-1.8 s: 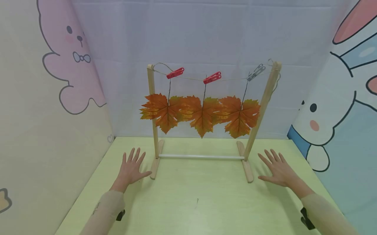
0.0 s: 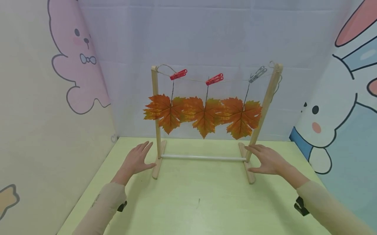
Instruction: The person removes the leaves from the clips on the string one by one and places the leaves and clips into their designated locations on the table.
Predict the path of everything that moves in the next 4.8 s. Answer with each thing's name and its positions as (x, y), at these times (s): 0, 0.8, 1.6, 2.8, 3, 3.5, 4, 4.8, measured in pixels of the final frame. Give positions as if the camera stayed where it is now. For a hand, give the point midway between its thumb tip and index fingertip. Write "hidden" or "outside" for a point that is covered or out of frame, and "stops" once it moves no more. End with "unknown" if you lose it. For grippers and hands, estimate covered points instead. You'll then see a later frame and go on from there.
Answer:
left hand: (152, 154) (160, 144) (167, 131) (172, 106) (172, 101) (174, 95) (173, 92) (173, 92)
right hand: (246, 158) (240, 153) (234, 145) (228, 135) (227, 134) (223, 130) (219, 122) (210, 109)

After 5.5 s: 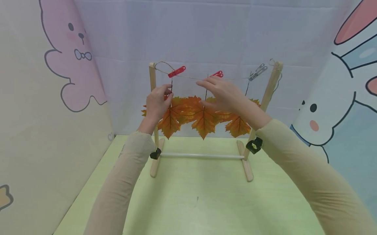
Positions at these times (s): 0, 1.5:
right hand: (197, 93) (179, 72)

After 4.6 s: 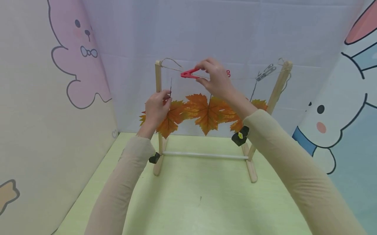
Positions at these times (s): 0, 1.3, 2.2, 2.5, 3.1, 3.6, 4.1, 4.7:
orange maple leaf: (168, 116) (156, 127) (144, 139) (142, 143) (135, 150) (133, 162) (131, 172) (129, 179)
red clothespin: (190, 74) (213, 97) (226, 118) (229, 123) (233, 137) (236, 149) (237, 156) (237, 163)
left hand: (170, 95) (158, 107) (145, 119) (143, 123) (138, 129) (136, 139) (138, 147) (137, 152)
right hand: (194, 74) (215, 98) (230, 120) (234, 124) (237, 139) (241, 150) (241, 158) (240, 165)

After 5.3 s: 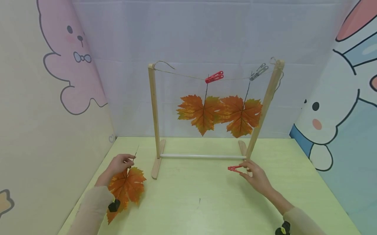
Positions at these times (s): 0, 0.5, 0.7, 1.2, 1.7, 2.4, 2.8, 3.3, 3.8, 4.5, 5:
orange maple leaf: (125, 187) (126, 189) (128, 189) (129, 190) (130, 192) (133, 192) (133, 192) (133, 192) (134, 192) (136, 195) (136, 195)
red clothespin: (235, 169) (235, 173) (234, 174) (234, 176) (236, 178) (238, 181) (238, 183) stops
left hand: (134, 161) (135, 165) (134, 166) (135, 169) (136, 171) (140, 174) (141, 175) (142, 175) (141, 175) (138, 169) (134, 159)
right hand: (239, 170) (238, 174) (238, 175) (238, 177) (240, 179) (241, 183) (241, 185) (242, 186) (242, 185) (242, 182) (244, 169)

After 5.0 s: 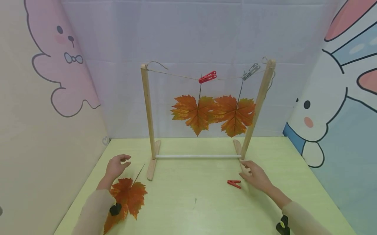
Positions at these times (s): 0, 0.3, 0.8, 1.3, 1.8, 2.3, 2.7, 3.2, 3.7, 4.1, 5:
left hand: (129, 160) (131, 153) (138, 146) (148, 142) (156, 133) (164, 123) (172, 115) (185, 107) (192, 99) (199, 96) (200, 96)
right hand: (239, 168) (239, 163) (238, 153) (233, 146) (231, 134) (229, 120) (225, 110) (221, 96) (218, 80) (215, 73) (209, 75)

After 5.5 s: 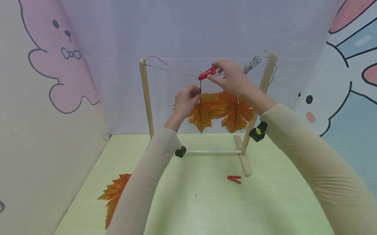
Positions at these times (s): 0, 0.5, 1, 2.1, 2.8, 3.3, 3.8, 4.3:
orange maple leaf: (200, 110) (198, 111) (196, 112) (192, 117) (187, 121) (180, 126) (177, 132) (173, 137)
red clothespin: (207, 74) (207, 75) (207, 76) (211, 68) (208, 67) (208, 76) (215, 88) (219, 102)
left hand: (200, 93) (199, 94) (199, 95) (196, 100) (190, 104) (182, 109) (179, 115) (176, 119)
right hand: (209, 72) (210, 72) (210, 73) (214, 65) (211, 67) (211, 76) (217, 88) (223, 102)

